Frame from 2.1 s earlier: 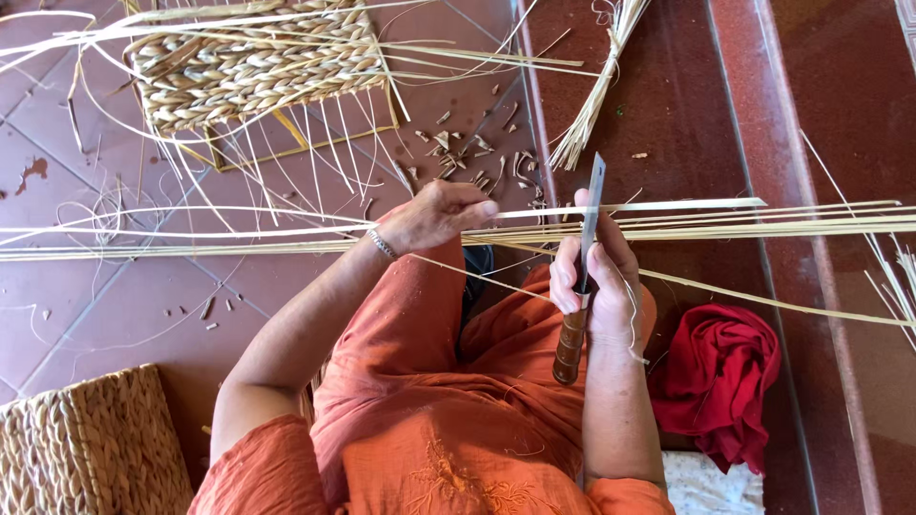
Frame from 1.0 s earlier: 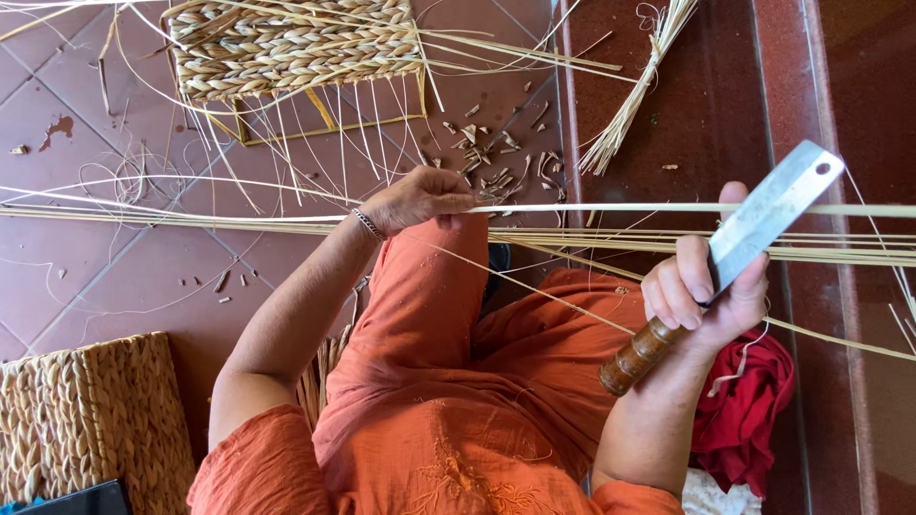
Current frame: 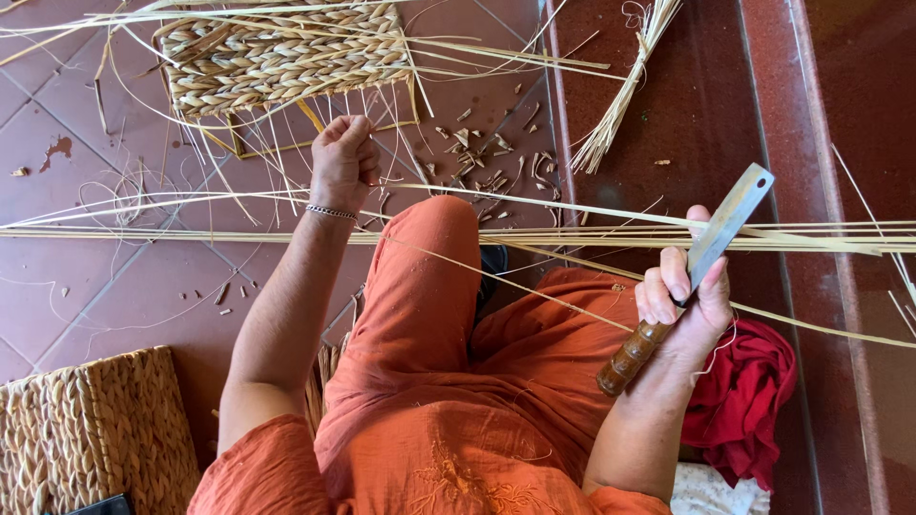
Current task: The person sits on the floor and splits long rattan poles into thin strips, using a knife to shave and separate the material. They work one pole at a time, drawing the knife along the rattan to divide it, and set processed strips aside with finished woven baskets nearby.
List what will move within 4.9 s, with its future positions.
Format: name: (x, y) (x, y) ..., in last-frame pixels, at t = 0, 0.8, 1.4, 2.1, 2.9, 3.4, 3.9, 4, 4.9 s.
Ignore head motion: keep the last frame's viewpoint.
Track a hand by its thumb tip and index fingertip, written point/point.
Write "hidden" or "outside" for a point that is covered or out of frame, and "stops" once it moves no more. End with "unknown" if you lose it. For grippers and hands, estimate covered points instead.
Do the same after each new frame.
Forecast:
knife with wooden handle: (690, 279) (673, 279) (578, 301) (581, 300) (604, 302) (673, 293) (639, 292) (639, 290) (732, 248)
long flat rattan strip: (458, 190) (562, 224) (561, 191) (573, 190) (581, 198) (598, 217) (558, 227) (536, 227) (417, 236)
left hand: (364, 111)/(364, 124) (541, 234)/(551, 213) (569, 207)/(573, 203) (578, 206)/(580, 203) (587, 211)/(592, 205) (581, 218)/(594, 214) (579, 176)/(581, 189) (542, 128)/(547, 141) (368, 235)/(369, 231)
right hand: (731, 268)/(696, 217) (718, 260)/(676, 203) (608, 282)/(575, 222) (617, 265)/(592, 228) (644, 267)/(619, 219) (713, 291)/(703, 202) (674, 281)/(655, 207) (674, 278)/(654, 207) (791, 226)/(760, 194)

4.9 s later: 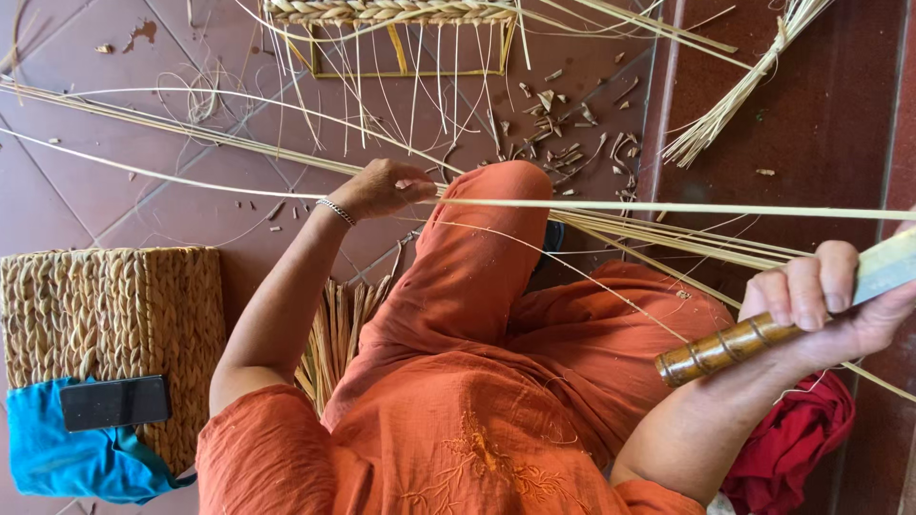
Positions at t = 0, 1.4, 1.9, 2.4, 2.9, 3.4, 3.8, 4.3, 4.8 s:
knife with wooden handle: (844, 293) (635, 238) (708, 287) (696, 293) (626, 277) (601, 271) (637, 276) (637, 280) (660, 282)
long flat rattan strip: (487, 202) (428, 58) (543, 158) (556, 188) (595, 214) (575, 229) (569, 235) (564, 235) (543, 230)
thin rattan strip: (329, 117) (553, 122) (446, 160) stops
left hand: (432, 189)/(433, 185) (411, 48)/(392, 61) (444, 132)/(428, 132) (425, 157)/(420, 153) (583, 232)/(593, 203) (563, 240)/(568, 229) (547, 240)/(552, 234) (535, 241)/(539, 234) (514, 237)/(524, 225)
right hand: outside/(905, 240) (647, 176)/(628, 181) (732, 274)/(749, 205) (703, 279)/(726, 221) (624, 271)/(634, 212) (608, 257)/(605, 234) (649, 263)/(645, 249) (646, 261)/(645, 250) (668, 262)/(668, 256)

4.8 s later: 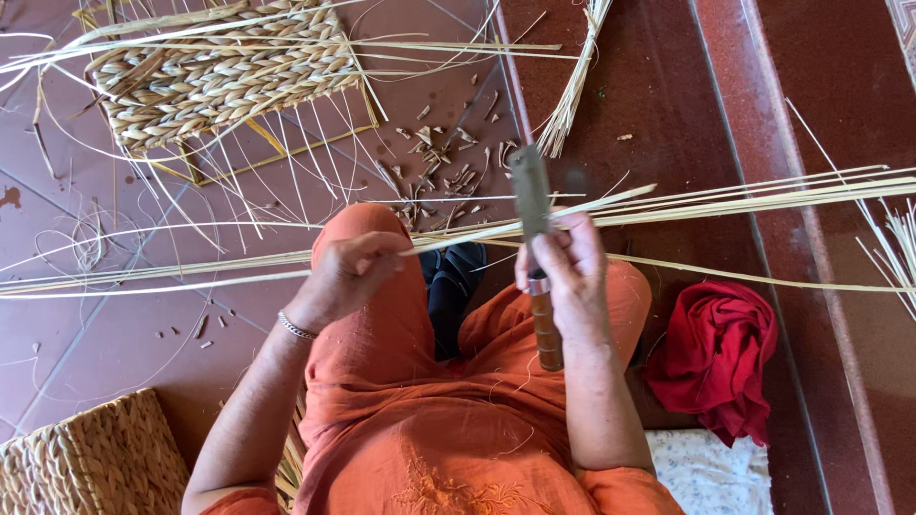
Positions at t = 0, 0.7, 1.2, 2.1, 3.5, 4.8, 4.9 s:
knife with wooden handle: (538, 257) (586, 252) (516, 324) (501, 328) (499, 336) (493, 325) (491, 322)
long flat rattan strip: (422, 249) (424, 242) (321, 235) (339, 255) (348, 256) (341, 260) (342, 262)
left hand: (403, 264)/(408, 249) (426, 253)/(432, 249) (415, 235)/(407, 233) (434, 273)/(438, 264) (465, 295)/(452, 290) stops
right hand: (536, 237)/(536, 231) (597, 226)/(588, 219) (532, 288)/(501, 259) (520, 325)/(489, 284) (528, 317)/(471, 289) (520, 317)/(474, 290) (518, 313)/(473, 288)

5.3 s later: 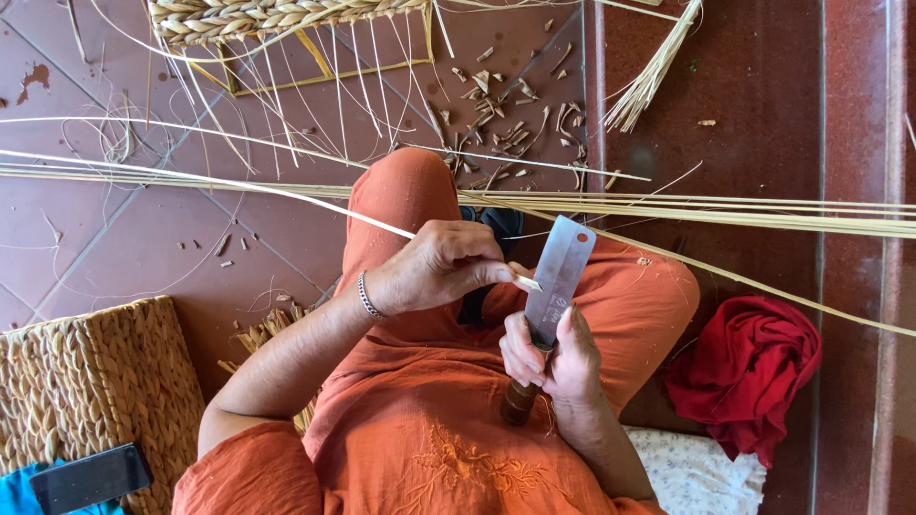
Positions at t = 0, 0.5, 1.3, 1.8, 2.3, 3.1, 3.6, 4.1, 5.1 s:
knife with wooden handle: (545, 315) (536, 314) (543, 315) (556, 306) (546, 311) (625, 273) (661, 266) (738, 272) (533, 258)
long flat rattan strip: (386, 226) (390, 242) (395, 251) (405, 249) (425, 251) (424, 233) (439, 227) (465, 203) (447, 203)
left hand: (508, 279)/(498, 268) (522, 285)/(505, 280) (521, 292)/(506, 289) (531, 287)/(523, 255) (559, 299)/(568, 281) (269, 212)/(285, 221) (117, 218)/(142, 224) outside (556, 230)/(556, 209)
right hand: (581, 307)/(516, 267) (571, 303)/(512, 279) (576, 312)/(516, 281) (587, 296)/(532, 268) (578, 296)/(533, 302) (663, 254)/(614, 230) (701, 250)/(655, 228) (785, 266)/(731, 219) (553, 226)/(528, 252)

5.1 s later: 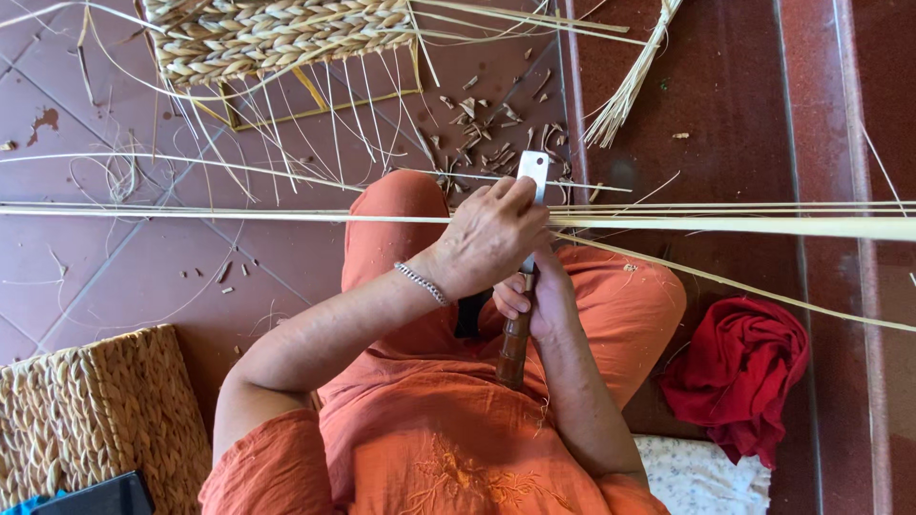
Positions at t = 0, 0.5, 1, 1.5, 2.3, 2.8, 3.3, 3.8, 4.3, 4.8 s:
knife with wooden handle: (522, 269) (542, 257) (600, 257) (672, 256) (537, 251) (523, 244) (554, 241) (625, 248) (697, 242) (564, 254)
long flat rattan strip: (437, 219) (421, 217) (485, 200) (485, 189) (514, 212) (514, 193) (506, 198) (497, 194) (492, 188) (516, 203)
left hand: (542, 240)/(541, 219) (508, 193)/(505, 186) (303, 142)/(329, 149) (61, 110)/(114, 120) (302, 52)/(347, 51) (568, 193)/(556, 167) (448, 162)/(458, 167) (262, 140)/(289, 152) (69, 111)/(115, 123) (209, 116)/(237, 110)
right hand: (540, 237)/(518, 263) (575, 225)/(531, 233) (638, 228)/(585, 215) (716, 234)/(668, 221) (574, 219)/(516, 203) (544, 200)/(513, 224) (589, 208)/(537, 207) (663, 217)/(610, 213) (742, 220)/(693, 218) (597, 234)/(534, 203)

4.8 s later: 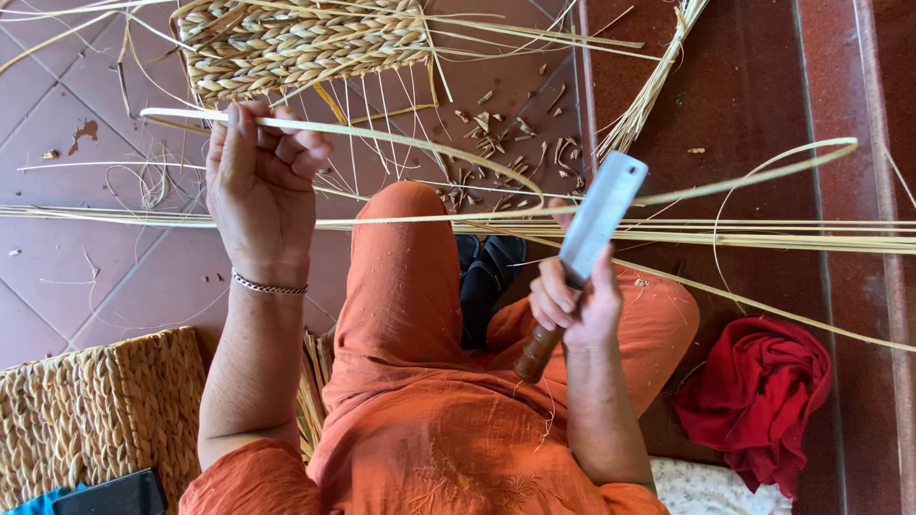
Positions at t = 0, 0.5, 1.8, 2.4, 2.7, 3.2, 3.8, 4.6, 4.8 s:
knife with wooden handle: (580, 265) (522, 249) (666, 260) (544, 260) (515, 252) (524, 251) (596, 242) (692, 252) (599, 268)
long flat rattan strip: (530, 210) (524, 197) (493, 186) (520, 209) (521, 204) (498, 205) (483, 179) (519, 184) (526, 226)
left hand: (231, 118)/(258, 112) (391, 162)/(399, 120) (162, 106)/(185, 114) (260, 124)/(281, 120) (327, 146)/(338, 111) (470, 175)/(463, 189) (305, 123)/(327, 133) (212, 127)/(239, 135) (257, 139)/(286, 151)
right hand: (614, 244)/(550, 212) (549, 213)/(504, 200) (709, 229)/(662, 213) (578, 233)/(522, 211) (539, 219)/(499, 203) (552, 216)/(504, 211) (629, 206)/(577, 201) (734, 226)/(684, 197) (638, 243)/(575, 214)

